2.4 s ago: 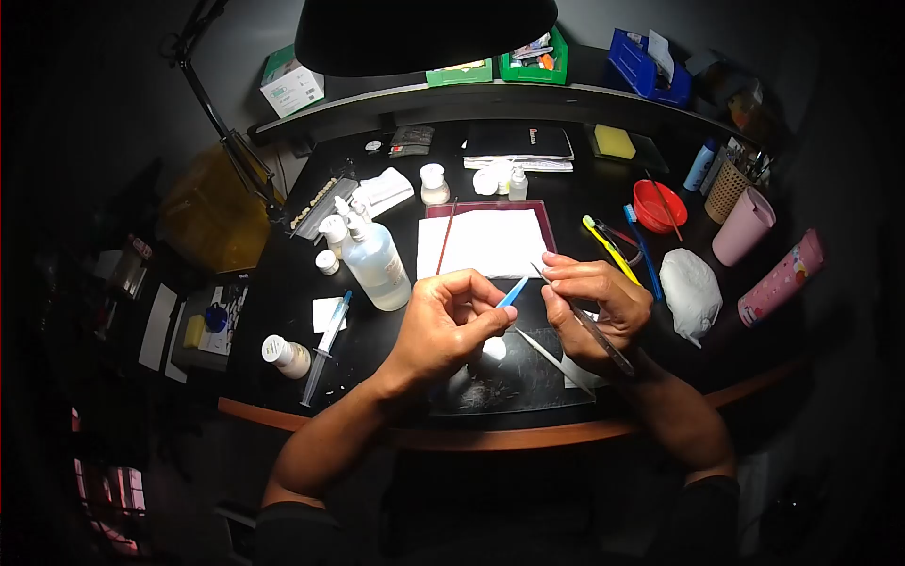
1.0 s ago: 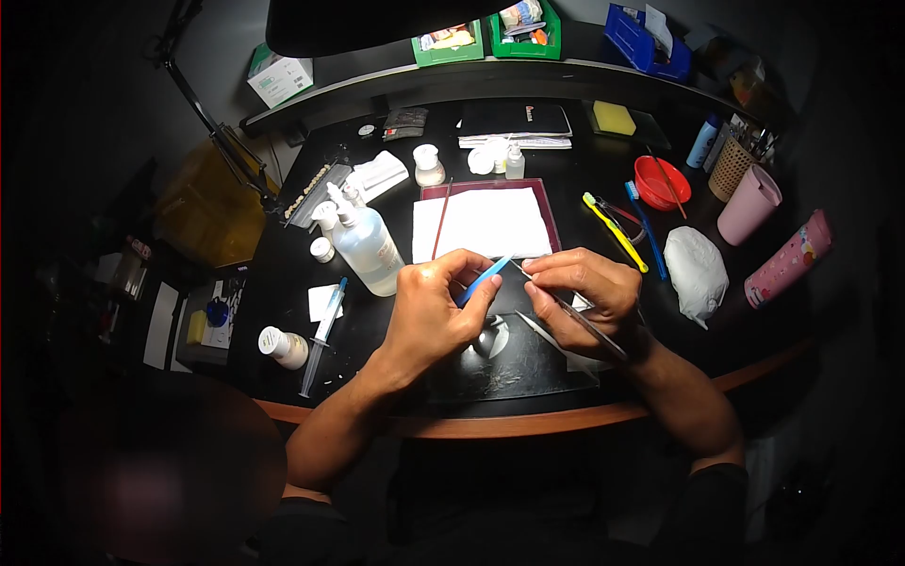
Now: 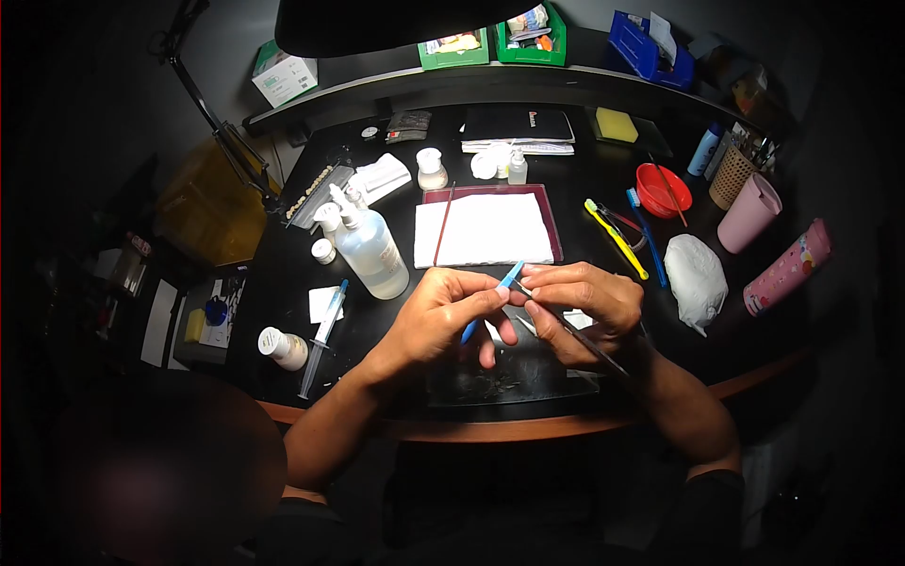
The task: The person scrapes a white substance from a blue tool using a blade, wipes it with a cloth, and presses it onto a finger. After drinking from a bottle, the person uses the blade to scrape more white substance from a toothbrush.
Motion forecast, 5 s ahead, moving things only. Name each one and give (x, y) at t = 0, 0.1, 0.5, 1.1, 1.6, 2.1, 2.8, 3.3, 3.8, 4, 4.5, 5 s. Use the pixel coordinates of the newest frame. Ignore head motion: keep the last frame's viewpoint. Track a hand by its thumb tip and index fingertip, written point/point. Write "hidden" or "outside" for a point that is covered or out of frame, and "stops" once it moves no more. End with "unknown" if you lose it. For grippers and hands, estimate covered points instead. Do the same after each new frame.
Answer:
blue plastic spatula tool: (478, 320) (476, 317) (473, 322) (476, 320) (479, 323) (480, 321) (481, 321) (482, 321) (478, 322) (481, 321) (467, 254) (463, 273)
metal scalpel: (570, 328) (569, 328) (577, 319) (571, 325) (580, 319) (581, 323) (582, 317) (581, 318) (569, 321) (582, 311) (565, 310) (572, 301)
left hand: (506, 289)/(524, 302) (504, 289)/(523, 305) (496, 283)/(521, 302) (478, 283)/(520, 305) (486, 288)/(520, 307) (502, 296)/(519, 295) (501, 295)/(517, 298) (501, 298)/(517, 298) (499, 300)/(521, 297) (499, 300)/(521, 298) (467, 263)/(484, 258) (468, 274)/(469, 270)
right hand: (536, 302)/(536, 290) (538, 299)/(537, 288) (545, 287)/(544, 279) (540, 301)/(539, 292) (544, 291)/(545, 283) (545, 295)/(547, 285) (548, 289)/(550, 281) (548, 290)/(548, 281) (541, 305)/(540, 299) (551, 286)/(551, 278) (537, 291)/(536, 285) (540, 292)/(542, 288)

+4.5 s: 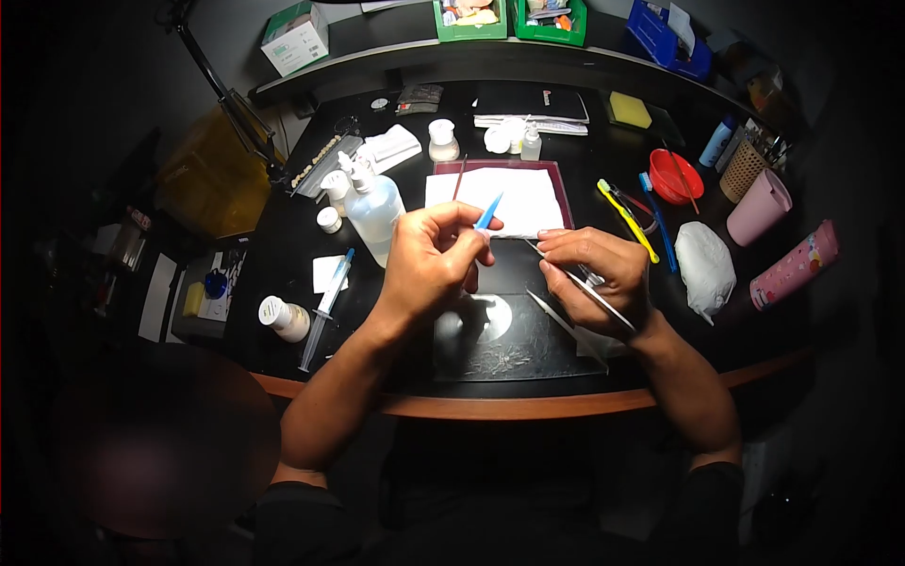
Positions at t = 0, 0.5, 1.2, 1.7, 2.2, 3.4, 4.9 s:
blue plastic spatula tool: (484, 222) (476, 243) (504, 275) (517, 348) (504, 337) stops
metal scalpel: (581, 286) (586, 278) (596, 285) (589, 323) (590, 303) (582, 301) (601, 284)
white double-ended hooked tool: (566, 327) (566, 327) (566, 327) (557, 315) (557, 282) (486, 311) (504, 305)
left hand: (483, 232)/(500, 228) (481, 245)/(482, 241) (502, 289)/(506, 278) (494, 351)/(506, 345) (524, 299)/(523, 288) (523, 255)/(532, 285) (528, 266)/(525, 282)
right hand: (553, 265)/(553, 258) (555, 266)/(556, 263) (557, 261)/(558, 259) (554, 309)/(570, 299) (558, 278)/(570, 277) (546, 282)/(559, 272) (569, 257)/(572, 253)

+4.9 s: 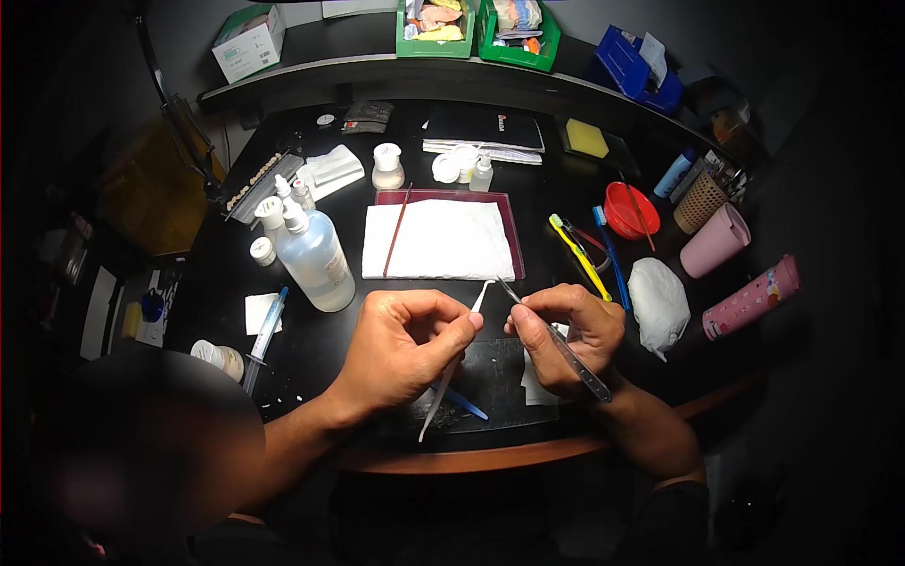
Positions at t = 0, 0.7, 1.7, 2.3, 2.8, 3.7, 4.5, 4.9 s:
metal scalpel: (557, 341) (549, 363) (563, 351) (572, 344) (571, 345) (573, 347) (574, 344) (571, 340)
white double-ended hooked tool: (451, 365) (449, 371) (439, 346) (438, 325) (433, 321) (432, 331) stops
left hand: (478, 322)/(474, 339) (483, 333)/(471, 340) (477, 334)/(465, 329) (474, 323)/(482, 309) (469, 325)/(475, 308) (476, 331)/(483, 316) (472, 327)/(475, 312) (469, 327)/(472, 314)
right hand: (523, 311)/(526, 308) (511, 341)/(516, 333) (522, 333)/(526, 326) (533, 326)/(542, 319) (528, 333)/(534, 327) (529, 338)/(539, 327) (535, 329)/(543, 323) (534, 319)/(540, 312)

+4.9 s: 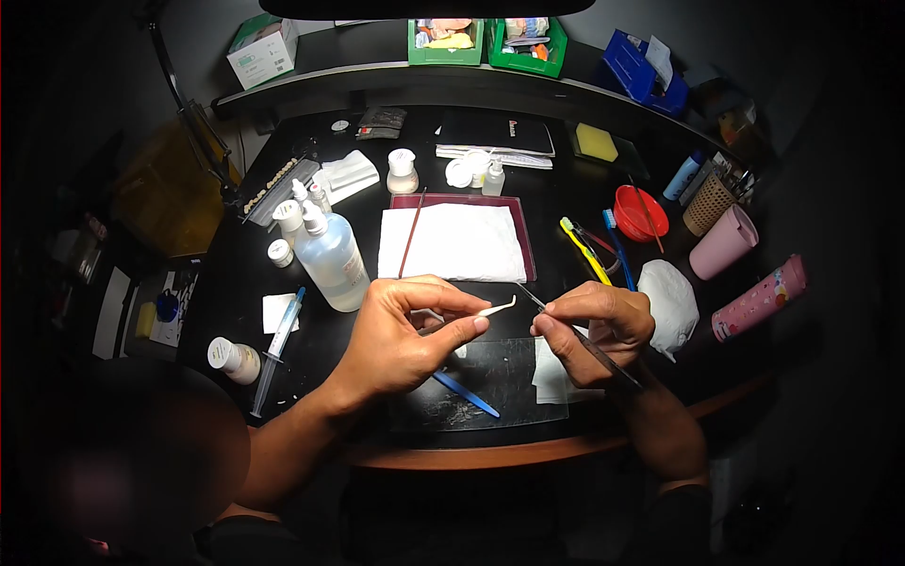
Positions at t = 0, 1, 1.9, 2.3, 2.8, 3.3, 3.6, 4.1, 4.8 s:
metal scalpel: (580, 337) hidden (541, 394) (532, 369) (532, 355) (535, 361) (532, 361) (539, 361) (538, 367)
white double-ended hooked tool: (444, 325) hidden hidden (391, 310) (409, 305) (414, 309) (420, 313) stops
left hand: (482, 325)/(485, 312) (499, 314)/(479, 312) (485, 319)/(468, 305) (447, 303)/(441, 297) (455, 308)/(453, 303) (455, 315)/(451, 307) (465, 328)/(458, 315) (470, 333)/(462, 324) (462, 320)/(470, 287)
right hand: (544, 317)/(550, 310) (463, 356)/(455, 351) (500, 366)/(492, 360) (499, 348)/(491, 345) (503, 344)/(498, 338) (502, 342)/(493, 339) (502, 344)/(492, 338) (502, 343)/(500, 335) (512, 347)/(500, 327)

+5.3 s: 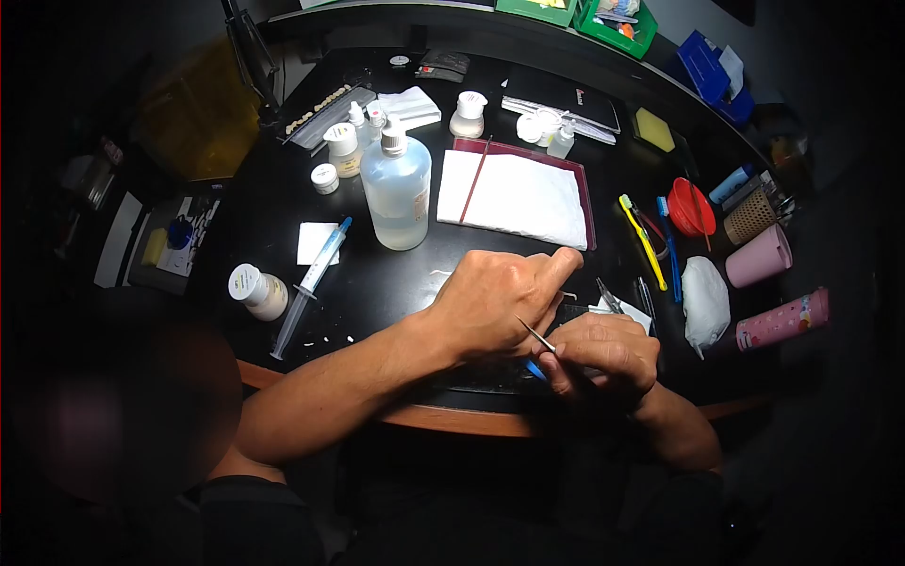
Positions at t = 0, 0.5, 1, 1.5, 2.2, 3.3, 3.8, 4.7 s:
metal scalpel: (566, 361) (606, 340) (591, 350) (584, 351) (585, 351) (609, 344) (591, 348) (569, 358)
white double-ended hooked tool: (505, 284) (505, 288) (506, 287) (509, 289) (496, 294) (531, 289) (537, 306) (521, 294)
left hand: (550, 298)/(567, 262) (545, 310)/(563, 281) (547, 306)/(586, 252) (552, 309)/(590, 255) (540, 320)/(537, 310) (558, 298)/(596, 250) (575, 313)/(598, 253) (557, 307)/(578, 275)
right hand: (541, 349)/(559, 346) (571, 317)/(592, 316) (556, 332)/(579, 325) (550, 339)/(573, 333) (553, 337)/(576, 332) (578, 318)/(597, 315) (559, 335)/(587, 333) (547, 363)/(568, 358)

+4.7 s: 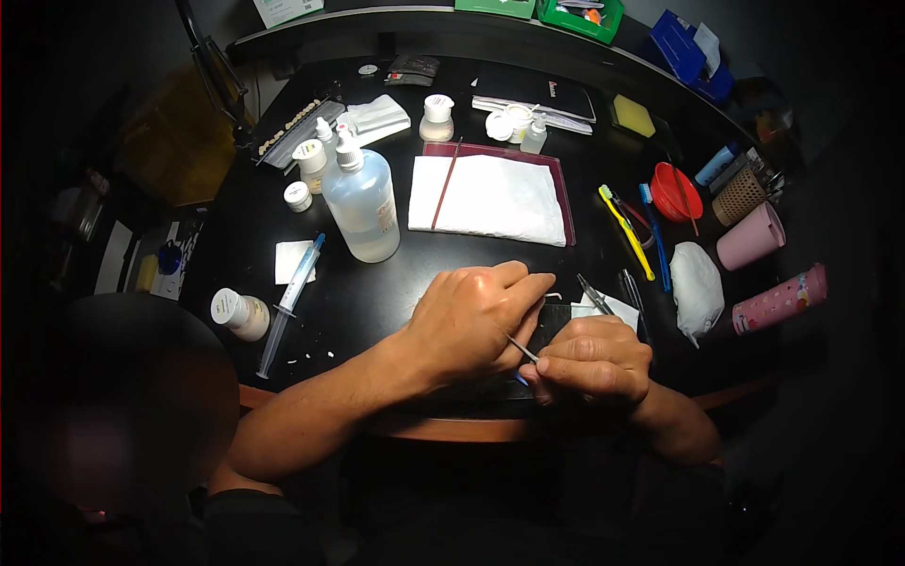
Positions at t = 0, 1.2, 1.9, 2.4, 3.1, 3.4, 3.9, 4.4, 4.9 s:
metal scalpel: (542, 364) (544, 355) (539, 353) (518, 373) (532, 366) (527, 364) (517, 372) (513, 378) (525, 366)
white double-ended hooked tool: (493, 299) (482, 304) (484, 308) (478, 309) stops
left hand: (533, 309)/(552, 274) (524, 308)/(527, 295) (527, 316)/(527, 302) (523, 309)/(525, 300) (524, 312)/(524, 300) (522, 316)/(522, 301) stops
right hand: (520, 369)/(539, 364) (521, 358)/(538, 352) (516, 361)/(530, 350) (505, 386)/(511, 374) (510, 372)/(523, 363) (504, 375)/(517, 363) (502, 388)/(507, 373) (501, 395)/(506, 381) (504, 371)/(520, 369)

